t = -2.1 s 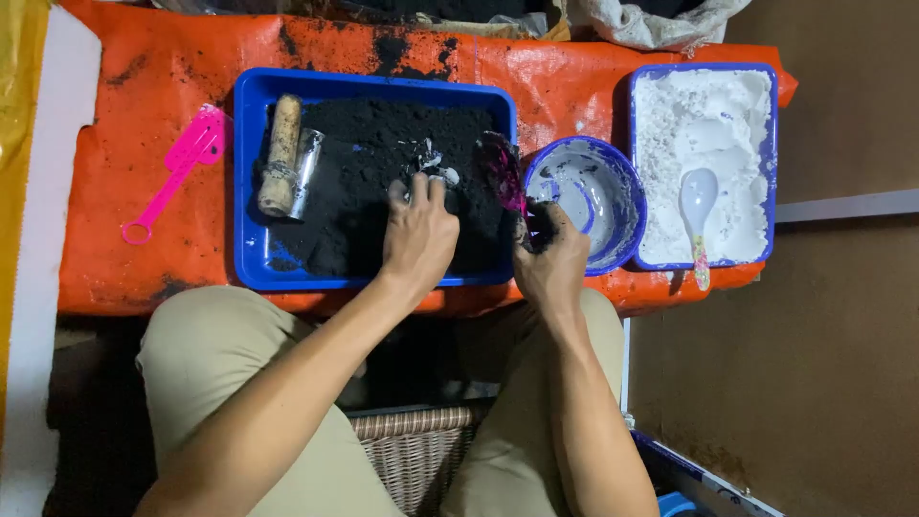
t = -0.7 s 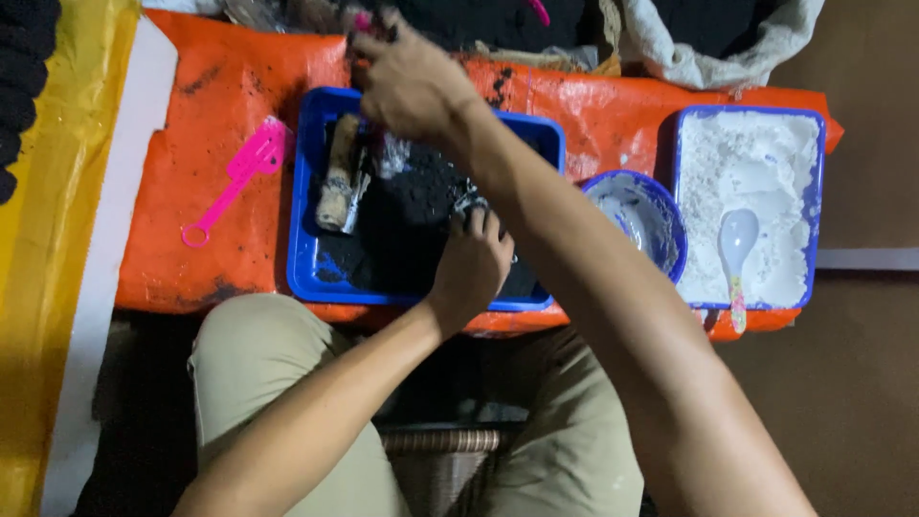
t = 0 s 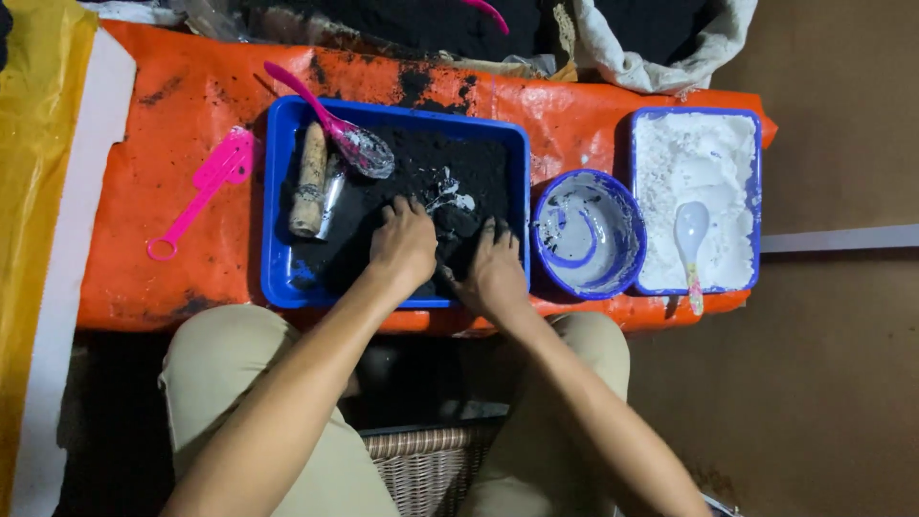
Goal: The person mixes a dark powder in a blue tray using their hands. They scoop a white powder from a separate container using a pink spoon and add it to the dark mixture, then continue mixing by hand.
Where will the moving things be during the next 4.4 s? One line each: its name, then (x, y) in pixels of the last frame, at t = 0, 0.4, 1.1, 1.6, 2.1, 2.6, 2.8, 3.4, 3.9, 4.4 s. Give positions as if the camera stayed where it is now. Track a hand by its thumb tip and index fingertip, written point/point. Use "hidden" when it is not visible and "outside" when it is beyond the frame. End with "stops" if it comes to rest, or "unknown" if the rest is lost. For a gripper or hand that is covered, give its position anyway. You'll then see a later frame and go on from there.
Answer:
left hand: (429, 248)/(411, 201) (403, 228)/(394, 200) (394, 212)/(390, 206) (400, 216)/(398, 194) (396, 218)/(399, 194) (401, 218)/(400, 201) (411, 217)/(410, 199) (400, 209)/(394, 205) (433, 211)/(427, 208) (472, 222)/(458, 204)
right hand: (443, 287)/(491, 220) (458, 279)/(478, 243) (456, 216)/(450, 192) (424, 241)/(428, 181) (458, 199)/(456, 190) (426, 224)/(424, 200) (452, 208)/(444, 197) (439, 225)/(431, 198) (448, 242)/(449, 202) (456, 219)/(479, 181)

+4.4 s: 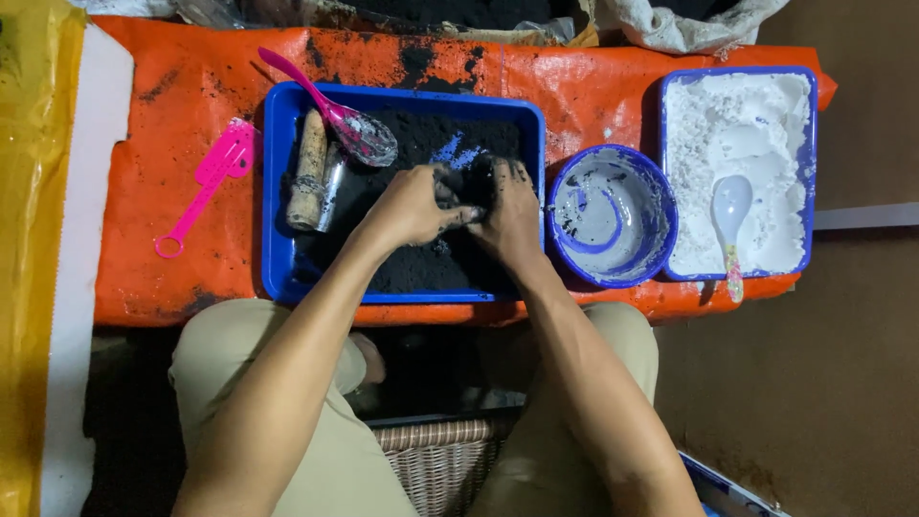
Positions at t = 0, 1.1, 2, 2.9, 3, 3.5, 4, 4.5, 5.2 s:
left hand: (473, 211)/(460, 192) (455, 199)/(430, 189) (440, 234)/(429, 195) (475, 197)/(469, 194) (468, 200)/(469, 191) (450, 212)/(449, 176) (440, 205)/(448, 181) (447, 207)/(441, 160) (457, 217)/(460, 196)
right hand: (462, 208)/(484, 165) (456, 227)/(467, 171) (462, 220)/(469, 188) (495, 181)/(489, 188) (495, 182)/(490, 190) (485, 188)/(482, 199) (476, 193)/(480, 189) (460, 204)/(458, 191) (468, 204)/(468, 182)

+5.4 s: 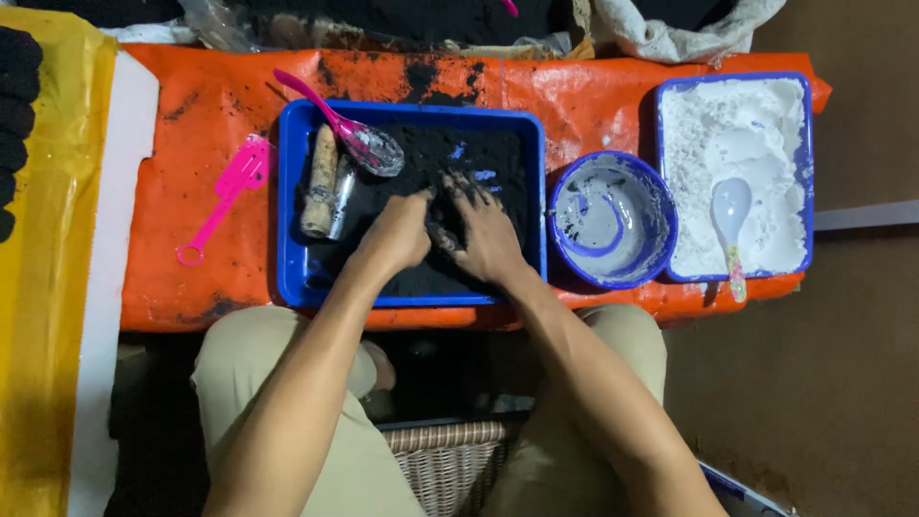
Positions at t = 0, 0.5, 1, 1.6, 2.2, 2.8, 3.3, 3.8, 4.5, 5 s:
left hand: (415, 226)/(424, 197) (427, 191)/(416, 202) (459, 203)/(448, 216) (478, 184)/(465, 205) (465, 184)/(469, 221) (435, 174)/(460, 193) (447, 170)/(450, 185) (472, 176)/(450, 175) (486, 205)/(487, 195) (448, 194)/(444, 202)
right hand: (434, 237)/(444, 184) (461, 209)/(454, 196) (485, 207)/(492, 202) (476, 182)/(477, 187) (463, 212)/(480, 200) (486, 182)/(489, 188) (476, 195)/(474, 204) (470, 213)/(474, 198) (502, 204)/(496, 178) (498, 211)/(505, 176)

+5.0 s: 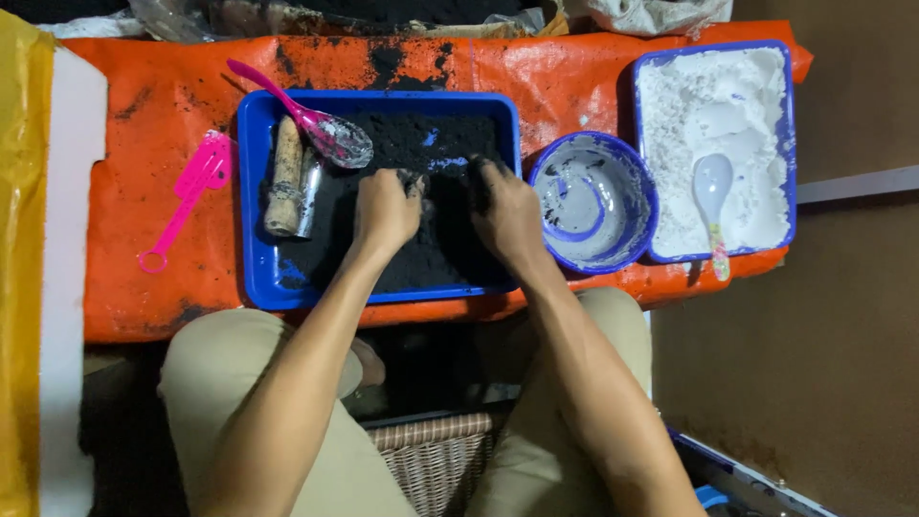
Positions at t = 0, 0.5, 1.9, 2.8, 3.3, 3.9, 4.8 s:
left hand: (418, 185)/(414, 193) (390, 209)/(375, 189) (462, 217)/(460, 214) (454, 243)/(464, 222) (449, 237)/(448, 205) (415, 203)/(398, 213) (441, 222)/(441, 198)
right hand: (470, 200)/(475, 163) (420, 214)/(413, 198) (495, 180)/(493, 194) (497, 175)/(491, 183) (468, 171)/(467, 147) (441, 210)/(442, 208) (441, 198)/(450, 193)

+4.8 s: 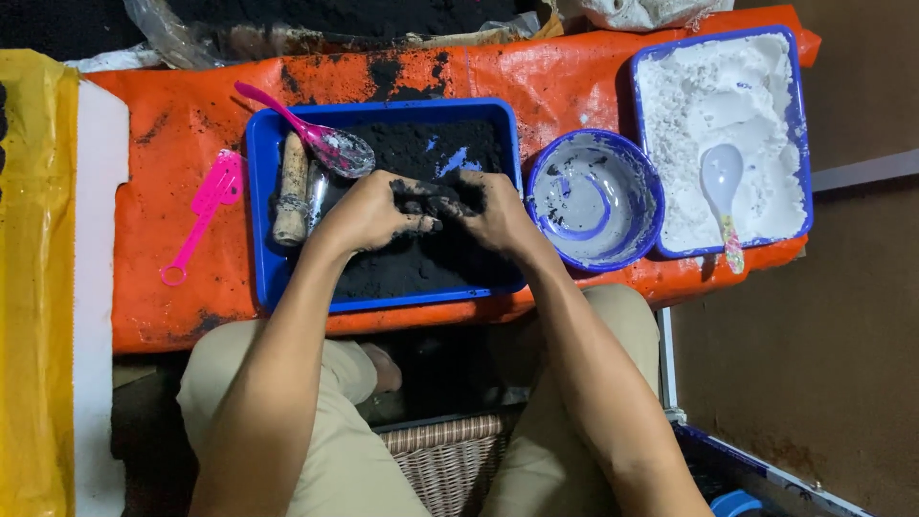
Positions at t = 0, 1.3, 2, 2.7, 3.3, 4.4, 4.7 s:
left hand: (435, 224)/(434, 200) (395, 179)/(381, 204) (381, 195)/(382, 174) (357, 168)/(354, 184) (385, 182)/(373, 179) (463, 212)/(456, 176) (475, 252)/(462, 182)
right hand: (434, 200)/(443, 195) (434, 214)/(434, 188) (423, 208)/(411, 190) (401, 242)/(397, 215) (421, 249)/(412, 220) (467, 204)/(466, 191) (473, 192)/(473, 176)

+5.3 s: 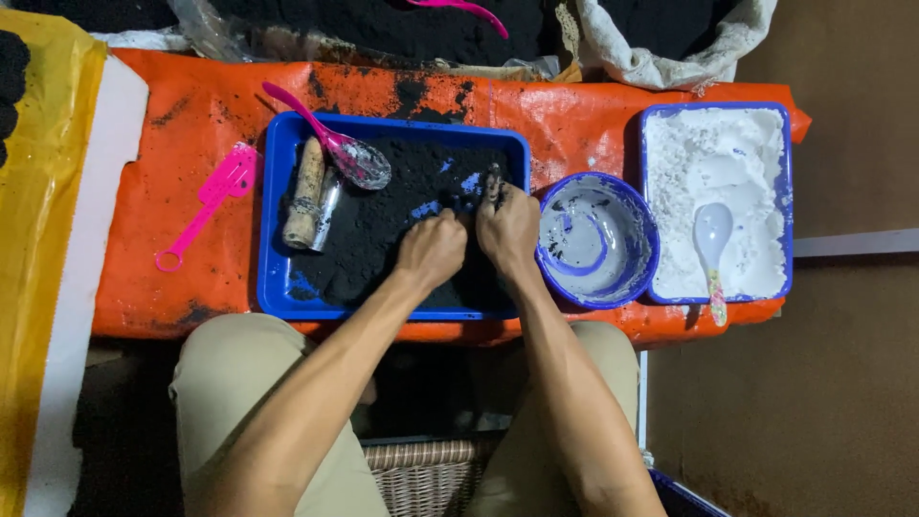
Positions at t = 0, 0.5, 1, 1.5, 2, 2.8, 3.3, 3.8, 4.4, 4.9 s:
left hand: (455, 234)/(452, 238) (458, 220)/(447, 190) (455, 227)/(448, 192) (444, 223)/(443, 225) (412, 238)/(404, 219) (398, 178)/(390, 171) (404, 182)/(398, 168) (404, 184)/(391, 176) (407, 213)/(409, 217) (390, 219)/(390, 220)
right hand: (488, 185)/(481, 201) (476, 192)/(481, 198) (475, 188)/(482, 188) (461, 209)/(464, 199) (410, 223)/(409, 204) (439, 225)/(420, 208) (418, 233)/(417, 195) (416, 267)/(451, 192) (452, 208)/(482, 180) (420, 220)/(421, 207)

